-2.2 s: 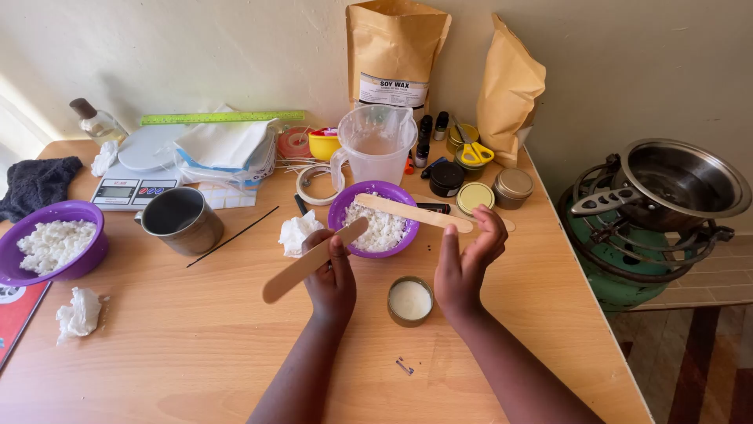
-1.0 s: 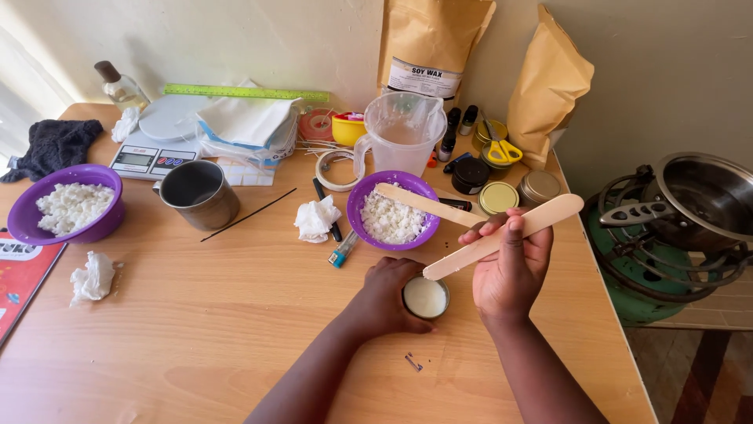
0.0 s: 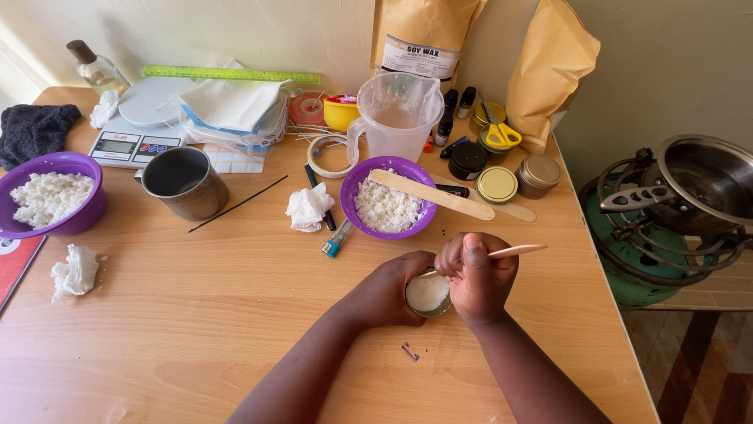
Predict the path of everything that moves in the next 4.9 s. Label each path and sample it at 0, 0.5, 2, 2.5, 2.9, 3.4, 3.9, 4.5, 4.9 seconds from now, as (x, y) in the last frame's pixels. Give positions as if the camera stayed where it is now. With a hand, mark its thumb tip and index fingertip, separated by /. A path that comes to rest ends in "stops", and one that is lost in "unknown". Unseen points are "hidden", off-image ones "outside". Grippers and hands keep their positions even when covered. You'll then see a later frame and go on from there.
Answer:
wooden craft stick: (482, 259) (474, 251) (461, 254) (477, 279) (467, 263) (491, 270) (470, 263) (490, 271) (466, 260)
right hand: (466, 236)/(465, 271) (453, 228)/(455, 263) (435, 239)/(446, 273) (452, 253)/(453, 290) (442, 244)/(452, 281) (465, 246)/(468, 283) (442, 249)/(450, 283) (464, 249)/(464, 284) (438, 245)/(447, 279)

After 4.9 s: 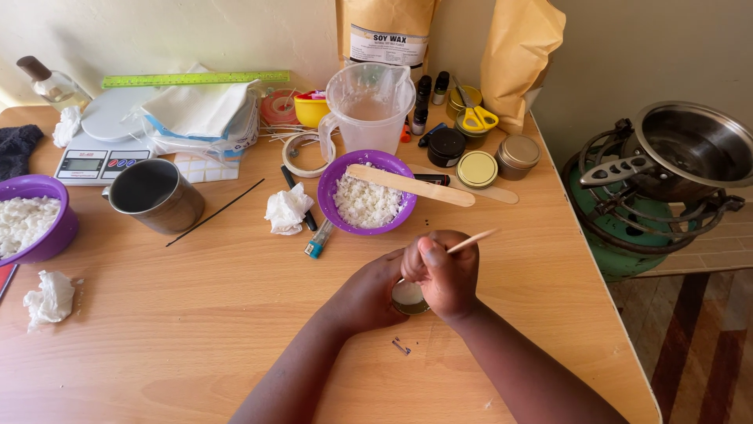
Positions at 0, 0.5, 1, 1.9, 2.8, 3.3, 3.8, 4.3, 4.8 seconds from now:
wooden craft stick: (447, 252) (447, 257) (461, 271) (459, 271) (434, 257) (453, 281) (449, 250) (467, 258) (457, 260)
right hand: (417, 239)/(430, 273) (419, 245)/(431, 279) (426, 252)/(438, 285) (418, 257)/(439, 290) (400, 256)/(427, 283) (416, 255)/(432, 292) (423, 237)/(432, 270) (438, 238)/(444, 271) (425, 243)/(436, 276)

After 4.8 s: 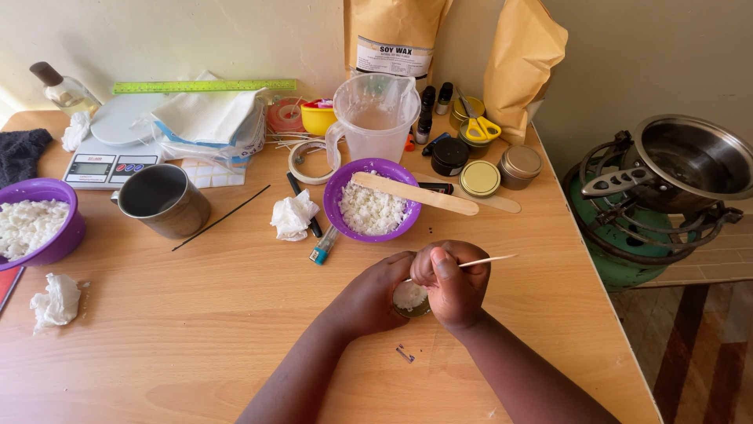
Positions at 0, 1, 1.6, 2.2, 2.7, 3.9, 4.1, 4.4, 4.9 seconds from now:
wooden craft stick: (461, 266) (466, 275) (440, 275) (464, 281) (448, 257) (460, 270) (457, 266) (441, 270) (466, 270)
small round metal tin of white wax: (411, 298) (412, 300) (410, 302) (410, 298) (413, 299) (410, 300) (410, 301) (410, 301) (409, 281)
left hand: (404, 306)/(420, 281) (406, 308)/(421, 283) (408, 307)/(420, 284) (403, 309)/(420, 280) (404, 305)/(422, 283) (406, 309)/(424, 280) (407, 308)/(424, 282) (410, 310)/(425, 281) (408, 299)/(422, 253)
right hand: (430, 249)/(440, 282) (435, 258)/(444, 290) (406, 275)/(431, 297) (432, 262)/(445, 293) (417, 251)/(438, 276) (424, 260)/(442, 286) (423, 258)/(441, 284) (405, 269)/(429, 293) (443, 247)/(440, 283)

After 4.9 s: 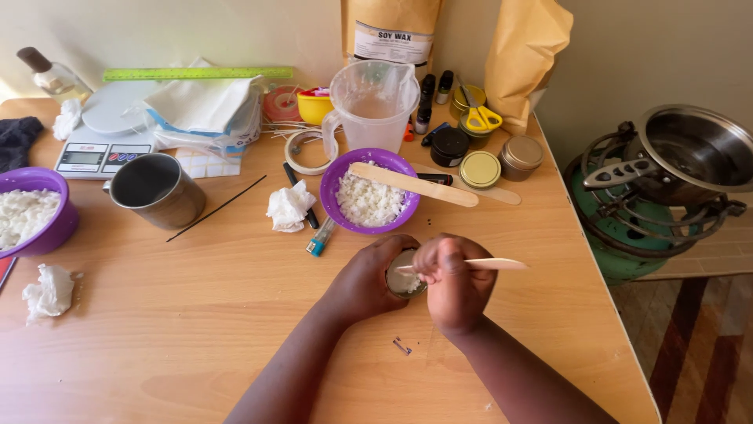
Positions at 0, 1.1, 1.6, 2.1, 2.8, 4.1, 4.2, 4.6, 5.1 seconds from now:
wooden craft stick: (464, 264) (455, 271) (456, 263) (455, 260) (459, 261) (437, 271) (439, 265) (461, 245) (474, 259)
small round metal tin of white wax: (406, 274) (401, 264) (402, 259) (398, 261) (400, 261) (398, 267) (399, 268) (403, 267) (406, 268)
left hand: (405, 293)/(419, 246) (412, 289)/(413, 241) (423, 280)/(409, 239) (414, 286)/(404, 239) (411, 290)/(408, 241) (415, 287)/(407, 253) (412, 288)/(404, 249) (413, 288)/(412, 243) (408, 286)/(411, 245)
right hand: (441, 240)/(437, 277) (441, 242)/(438, 272) (452, 230)/(432, 270) (440, 228)/(428, 278) (456, 229)/(434, 263) (414, 250)/(416, 278) (418, 244)/(418, 273) (425, 225)/(417, 228) (476, 223)/(456, 270)

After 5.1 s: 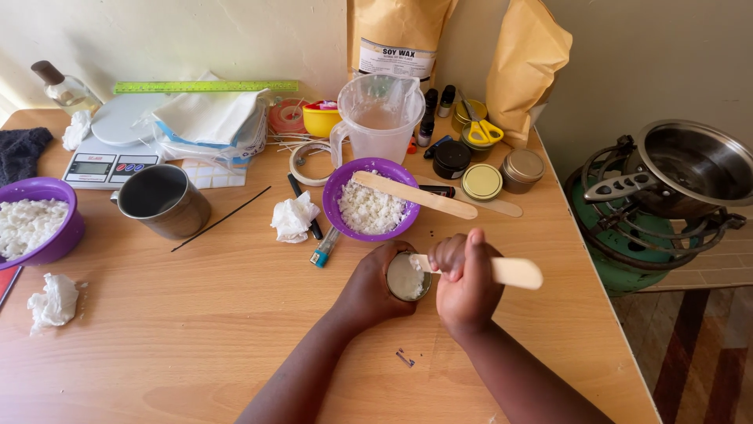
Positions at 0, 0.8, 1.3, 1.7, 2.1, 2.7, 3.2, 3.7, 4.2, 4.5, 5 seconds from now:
wooden craft stick: (476, 269) (466, 275) (450, 301) (448, 298) (449, 254) (454, 290) (448, 272) (463, 298) (454, 287) (445, 274) (460, 253)
left hand: (411, 296)/(414, 254) (411, 295)/(417, 255) (418, 302)/(414, 251) (415, 303)/(413, 253) (410, 295)/(408, 260) (415, 295)/(416, 258) (406, 302)/(416, 256) (405, 300)/(418, 257) (405, 303)/(416, 255) (408, 302)/(418, 258) (398, 306)/(403, 249)
right hand: (478, 234)/(459, 279) (442, 251)/(446, 279) (430, 284)/(428, 308) (424, 305)/(428, 314) (418, 236)/(401, 267) (426, 258)/(421, 292) (401, 282)/(425, 300) (423, 262)/(426, 291) (406, 279)/(428, 301) (406, 288)/(439, 298) (418, 267)/(436, 287)

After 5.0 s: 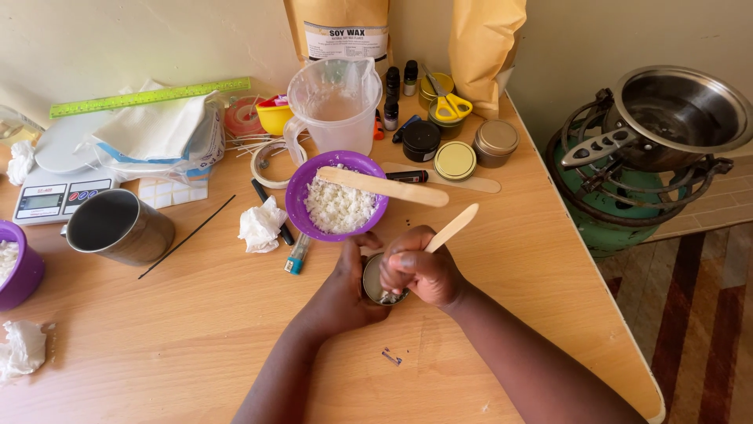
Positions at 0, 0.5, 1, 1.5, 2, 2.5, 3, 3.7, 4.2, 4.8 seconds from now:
wooden craft stick: (432, 247) (440, 261) (427, 291) (414, 268) (429, 304) (419, 293) (411, 267) (440, 248) (434, 293) (416, 282)
left hand: (379, 306)/(377, 246) (397, 302)/(391, 246) (389, 304)/(394, 253) (391, 310)/(398, 262) (398, 300)/(392, 265) (390, 314)/(393, 255) (390, 307)/(396, 262) (385, 314)/(391, 246) (387, 307)/(395, 251) (391, 309)/(397, 270)
right hand: (389, 268)/(411, 285) (396, 249)/(417, 279) (376, 285)/(396, 304) (377, 299)/(413, 299) (389, 276)/(394, 297) (365, 295)/(399, 310) (371, 301)/(409, 299) (395, 251)/(423, 271) (388, 269)/(399, 294) (366, 303)/(407, 305)

